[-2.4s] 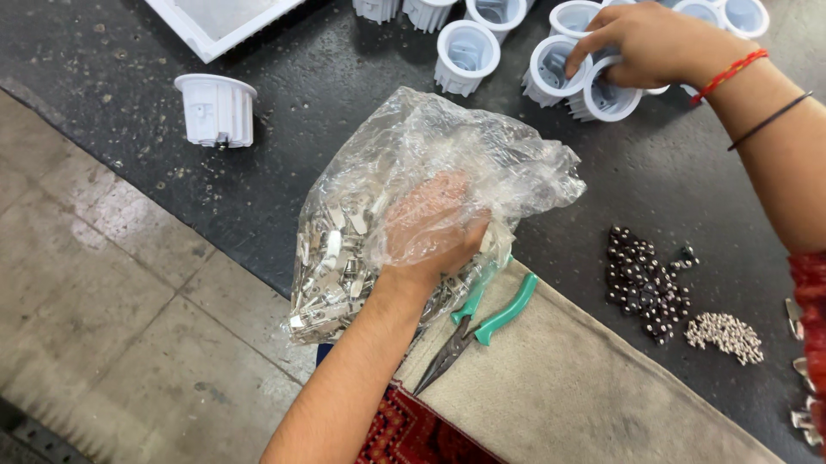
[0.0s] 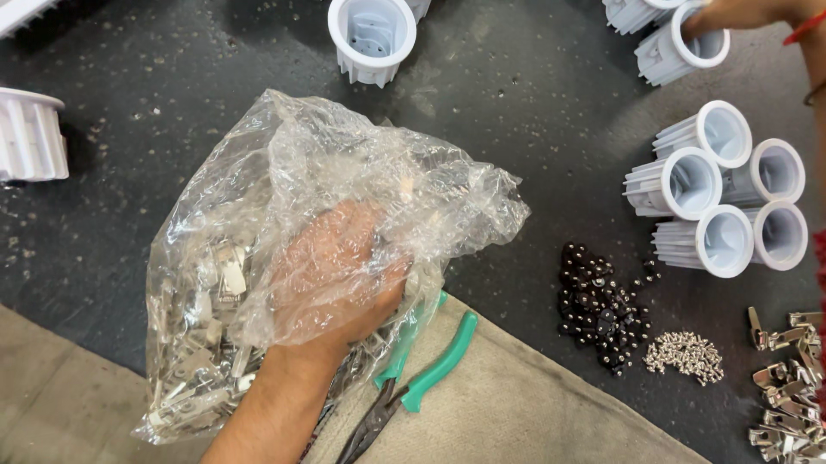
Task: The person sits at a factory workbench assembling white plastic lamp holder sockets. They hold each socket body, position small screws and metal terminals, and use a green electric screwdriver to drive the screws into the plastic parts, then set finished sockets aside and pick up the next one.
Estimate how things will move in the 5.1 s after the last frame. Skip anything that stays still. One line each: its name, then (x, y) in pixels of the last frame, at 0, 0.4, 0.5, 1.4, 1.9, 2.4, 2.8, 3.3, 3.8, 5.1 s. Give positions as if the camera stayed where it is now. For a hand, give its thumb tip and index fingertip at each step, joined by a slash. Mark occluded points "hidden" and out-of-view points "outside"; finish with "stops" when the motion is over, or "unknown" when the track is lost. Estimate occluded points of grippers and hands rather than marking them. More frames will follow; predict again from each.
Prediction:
white plastic lamp socket: hidden (636, 80) (623, 98) (618, 188) (633, 200) (561, 215) (545, 442) outside outside outside
bunch of white plastic sockets: hidden (638, 36) (633, 49) (703, 212) stops
left hand: (402, 255)/(381, 212) (401, 253)/(376, 208) (402, 249)/(376, 204) (399, 220)/(349, 156) (649, 278)/(662, 253) (589, 212)/(561, 229) (546, 411)/(540, 410) outside/(600, 459) (567, 318)/(558, 306) (567, 344)/(572, 326)

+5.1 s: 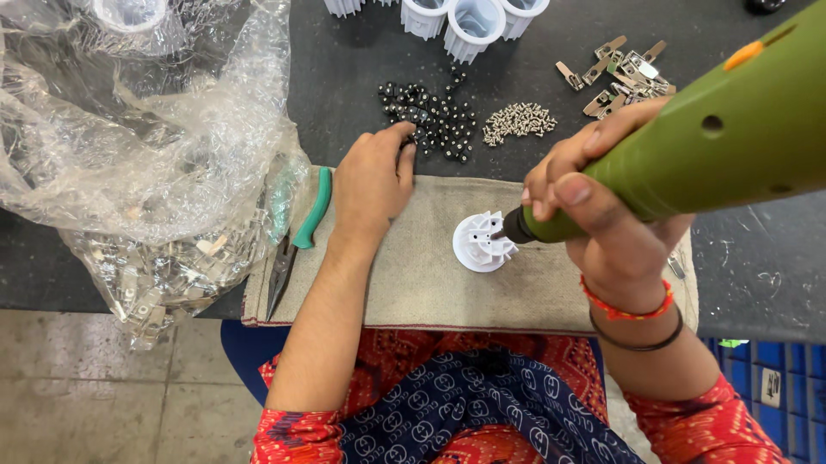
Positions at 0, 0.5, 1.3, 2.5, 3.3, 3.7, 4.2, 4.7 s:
green electric screwdriver: (690, 142) (666, 141) (711, 139) (704, 164) (812, 150) (813, 145) (679, 174) (662, 179)
small black plastic fitting: hidden hidden hidden (506, 236) (495, 244) (488, 239) (495, 236) (498, 235)
left hand: (413, 146)/(410, 132) (411, 142)/(409, 127) (467, 196)/(468, 181) (492, 250)/(493, 238) (487, 273)/(492, 206) (507, 269)/(474, 214) (513, 265)/(482, 209) (516, 265)/(482, 206)
right hand: (567, 178)/(601, 149) (553, 178)/(588, 145) (581, 173)/(622, 134) (569, 185)/(616, 156) (576, 200)/(631, 143) (575, 195)/(613, 155) (608, 175)/(647, 147) (601, 170)/(630, 148)

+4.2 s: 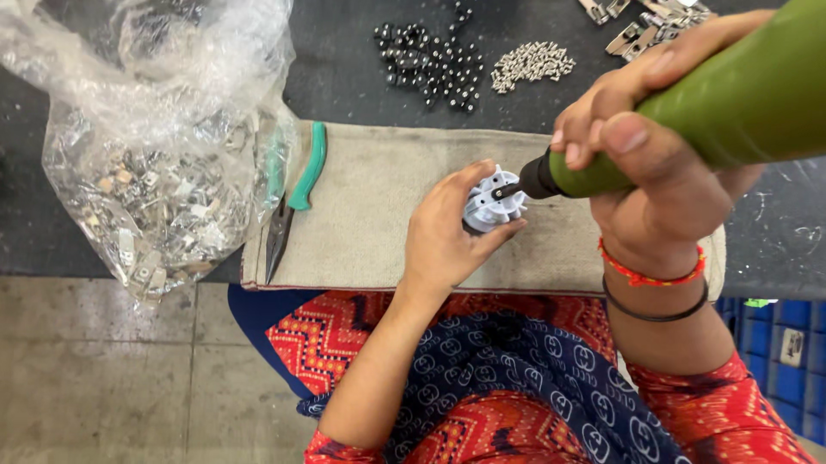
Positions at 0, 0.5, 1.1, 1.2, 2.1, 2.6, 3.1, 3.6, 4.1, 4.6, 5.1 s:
green electric screwdriver: (710, 110) (680, 118) (674, 68) (725, 58) (763, 83) (732, 88) outside (481, 22) stops
white plastic lamp socket: (493, 201) (496, 200) (500, 198) (498, 194) (495, 190) (499, 188) (490, 193) (559, 320) (482, 218) (452, 220) (426, 217)
left hand: (520, 224)/(487, 165) (523, 224)/(486, 161) (524, 219)/(487, 159) (516, 219)/(485, 158) (518, 213)/(492, 170) (520, 209)/(491, 170) (512, 216)/(483, 160) (551, 323)/(550, 241) (511, 240)/(489, 174) (487, 244)/(453, 179) (457, 238)/(425, 175)
right hand: (625, 113)/(674, 78) (617, 109)/(653, 81) (611, 92)/(649, 52) (674, 77)/(708, 43) (604, 131)/(644, 96) (597, 136)/(637, 98) (617, 89)/(618, 32) (788, 108)/(712, 74) (700, 86)/(693, 78) (589, 108)/(582, 84) (557, 126)/(546, 102)

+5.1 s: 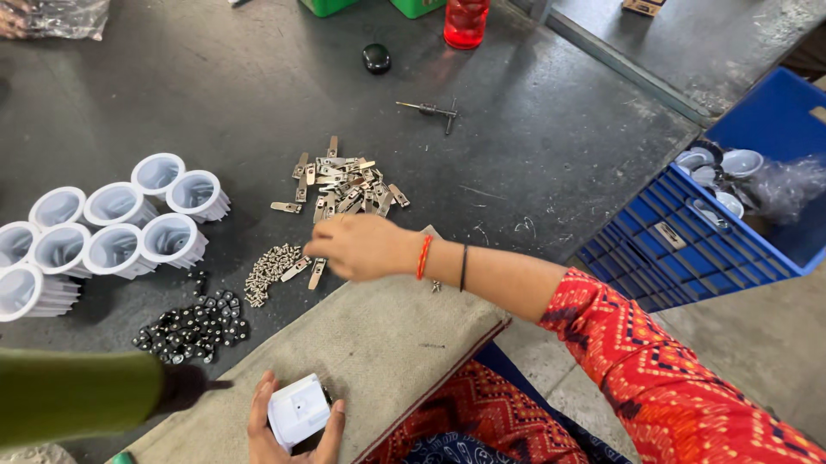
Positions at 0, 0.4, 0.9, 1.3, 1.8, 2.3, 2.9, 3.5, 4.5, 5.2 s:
white plastic lamp socket: (299, 411) (302, 406) (313, 387) (316, 381) (312, 378) (305, 380) stops
metal terminal clip: (316, 272) (325, 282) (355, 327) (331, 357) (304, 377) stops
left hand: (338, 405)/(263, 387) (344, 400)/(260, 378) (350, 382)/(264, 369) (350, 378)/(270, 363) (345, 388)/(280, 353) (332, 374)/(278, 347) (329, 372)/(288, 343) (326, 373)/(285, 341) stops
right hand: (338, 268)/(317, 261) (332, 297)/(330, 286) (376, 332)/(369, 316) (348, 365)/(335, 345) (326, 384)/(311, 370) (329, 373)/(318, 362) (343, 244)/(335, 233) (318, 219)/(309, 218) (348, 216)/(319, 202) (342, 225)/(334, 216)

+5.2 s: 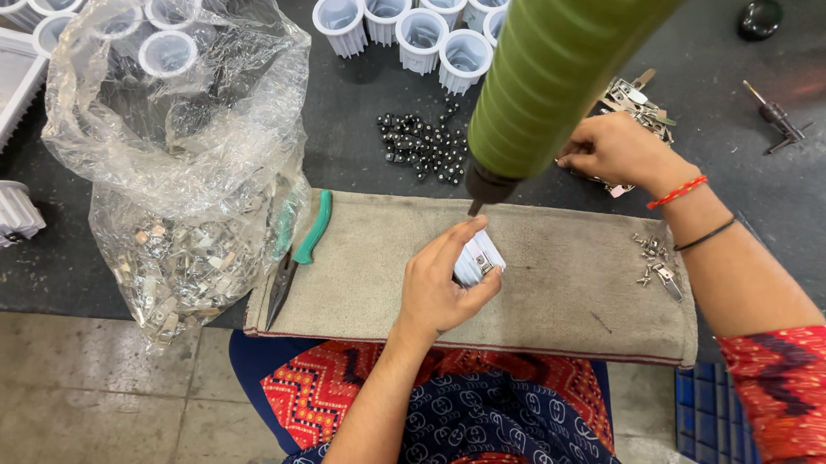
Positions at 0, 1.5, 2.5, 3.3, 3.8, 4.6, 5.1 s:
green electric screwdriver: (555, 84) (555, 84) (555, 84) (555, 84) (714, 167) (704, 208) (697, 199)
right hand: (566, 162)/(564, 149) (494, 256)/(497, 246) (508, 270)/(490, 258) (667, 170)/(654, 160) (630, 166)/(646, 160) (605, 207)/(624, 195) (593, 200)/(619, 187)

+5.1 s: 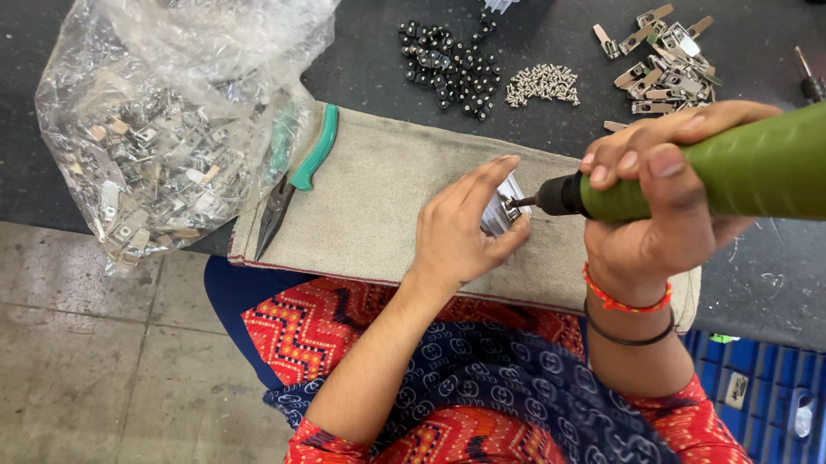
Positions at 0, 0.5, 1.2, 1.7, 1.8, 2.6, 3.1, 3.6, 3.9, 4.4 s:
green electric screwdriver: (716, 170) (714, 171) (705, 168) (699, 181) (690, 187) outside outside outside outside (770, 104)
white plastic lamp socket: (505, 205) (505, 207) (507, 207) (507, 206) (508, 205) (480, 217) (470, 224) (469, 208) (483, 206) (489, 209)
left hand: (523, 216)/(512, 156) (524, 215)/(513, 157) (525, 217)/(515, 156) (527, 216)/(515, 156) (528, 216)/(515, 156) (496, 243)/(474, 179) (494, 236)/(470, 169) (492, 226)/(463, 160) (505, 223)/(475, 158) (509, 227)/(482, 158)
right hand: (664, 150)/(690, 139) (676, 147)/(699, 137) (655, 144)/(686, 136) (640, 166)/(687, 144) (643, 176)/(689, 151) (616, 127)/(652, 87) (610, 139)/(626, 139) (579, 156)/(611, 133) (612, 165)/(646, 137) (585, 158)/(613, 133)

